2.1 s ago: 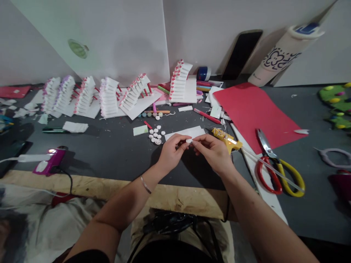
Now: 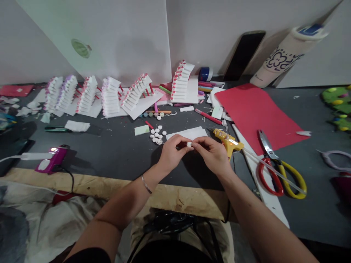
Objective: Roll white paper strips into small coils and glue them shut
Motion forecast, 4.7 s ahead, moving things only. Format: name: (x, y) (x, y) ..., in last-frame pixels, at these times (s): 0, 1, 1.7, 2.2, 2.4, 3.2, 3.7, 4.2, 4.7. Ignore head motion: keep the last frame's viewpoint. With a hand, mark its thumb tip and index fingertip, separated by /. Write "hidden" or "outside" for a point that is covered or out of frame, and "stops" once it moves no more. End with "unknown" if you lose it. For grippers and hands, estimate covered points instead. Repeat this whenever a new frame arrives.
white paper coil: (189, 145) (190, 142) (193, 146) (192, 145) (191, 142) (187, 139) stops
yellow hot glue gun: (229, 142) (229, 142) (229, 142) (229, 142) (229, 142) (239, 141) (233, 143) (223, 154) (217, 154)
left hand: (195, 148)/(191, 144) (192, 143)/(192, 140) (195, 148)/(196, 145) (195, 148)/(195, 145) (192, 146)/(193, 142) (190, 142)/(191, 139) stops
right hand: (192, 144)/(192, 146) (194, 141)/(194, 143) (195, 145)/(197, 148) (198, 148)/(196, 148) (218, 149)/(220, 151) (227, 152)/(230, 148) (220, 153)/(218, 152) (211, 158)/(210, 159) (205, 159)/(204, 156)

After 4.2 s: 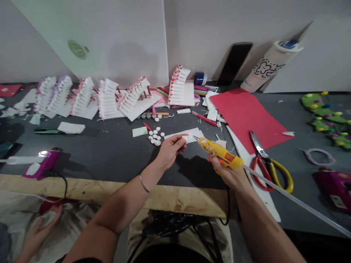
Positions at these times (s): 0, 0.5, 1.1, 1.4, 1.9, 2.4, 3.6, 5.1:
yellow hot glue gun: (220, 153) (215, 153) (214, 153) (214, 153) (221, 148) (222, 138) (227, 142) (227, 142)
left hand: (188, 139)/(188, 137) (188, 140)/(188, 138) (188, 140)/(188, 138) (188, 140)/(188, 138) (188, 141)/(188, 137) (180, 137)/(181, 134) (190, 142)/(190, 138) (188, 140)/(188, 137)
right hand: (210, 157)/(208, 158) (204, 159)/(202, 156) (203, 159)/(201, 160) (203, 159)/(201, 157) (214, 152)/(208, 156) (220, 141)/(214, 143) (206, 143)/(193, 141) (209, 142)/(196, 141)

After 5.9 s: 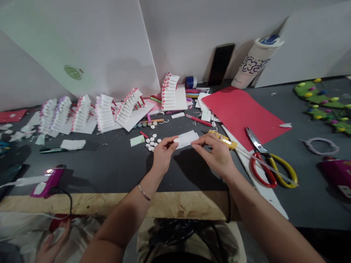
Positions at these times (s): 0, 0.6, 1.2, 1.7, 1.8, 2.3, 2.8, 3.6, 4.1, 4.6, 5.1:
white paper coil: (176, 140) (182, 146) (183, 149) (180, 146) (181, 147) (187, 147) (179, 157) stops
left hand: (179, 143)/(178, 138) (185, 149)/(180, 145) (188, 152)/(186, 148) (183, 150)/(184, 139) (183, 149)/(179, 133) (187, 151)/(190, 147) (176, 140)/(178, 149) (187, 152)/(201, 149) (182, 149)/(197, 145) (177, 145)/(193, 141) (178, 146)/(193, 142)
right hand: (194, 145)/(193, 146) (197, 148)/(188, 144) (202, 142)/(204, 141) (201, 141)/(203, 138) (200, 141)/(200, 138) (190, 146)/(187, 145) (198, 142)/(195, 146) (196, 144)/(195, 149) (194, 145)/(190, 140) (209, 133)/(205, 137) (210, 135)/(208, 145)

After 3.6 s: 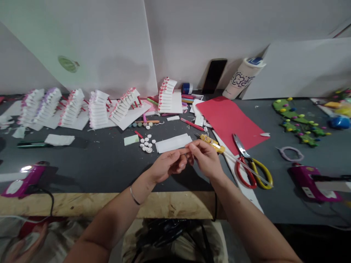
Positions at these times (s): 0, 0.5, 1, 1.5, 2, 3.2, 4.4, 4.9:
white paper coil: (173, 158) (173, 158) (173, 158) (173, 158) (173, 158) (173, 158) (174, 148) (172, 147)
left hand: (181, 153)/(194, 151) (177, 150)/(191, 147) (173, 146)/(188, 143) (173, 147)/(187, 144) (174, 144)/(171, 156) (169, 143)/(172, 145) (174, 150)/(175, 145) (174, 149)/(174, 143)
right hand: (191, 145)/(188, 150) (188, 147)/(185, 142) (202, 136)/(199, 140) (204, 138)/(201, 148) (194, 141)/(187, 140) (205, 137)/(203, 140) (191, 151)/(187, 143) (186, 155)/(181, 145)

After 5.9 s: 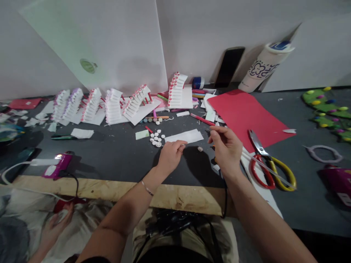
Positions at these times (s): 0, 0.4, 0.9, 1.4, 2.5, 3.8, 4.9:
white paper coil: (200, 149) (200, 150) (186, 150) (162, 199) hidden (188, 138) (183, 140)
left hand: (184, 146)/(186, 148) (200, 156)/(198, 145) (182, 155)/(183, 152) (157, 151)/(158, 143) (138, 165)/(140, 158) (188, 142)/(189, 134) (184, 140)/(180, 140)
right hand: (212, 131)/(210, 130) (236, 125)/(226, 134) (226, 128)/(225, 125) (171, 185)/(161, 174) (158, 204)/(157, 205) (188, 140)/(187, 141) (192, 141)/(191, 141)

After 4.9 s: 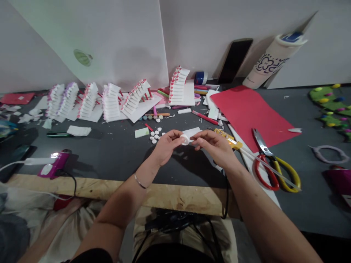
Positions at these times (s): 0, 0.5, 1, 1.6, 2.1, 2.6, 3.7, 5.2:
left hand: (186, 140)/(182, 139) (190, 141)/(187, 145) (194, 145)/(189, 145) (186, 139)/(183, 139) (181, 135)/(179, 138) (184, 137)/(180, 141) (188, 142)/(191, 137) (188, 143)/(192, 137)
right hand: (196, 140)/(194, 140) (191, 143)/(192, 143) (192, 143)/(193, 144) (199, 141)/(199, 143) (192, 149)/(190, 150) (194, 141)/(193, 135) (190, 144)/(191, 146) (193, 142)/(192, 143)

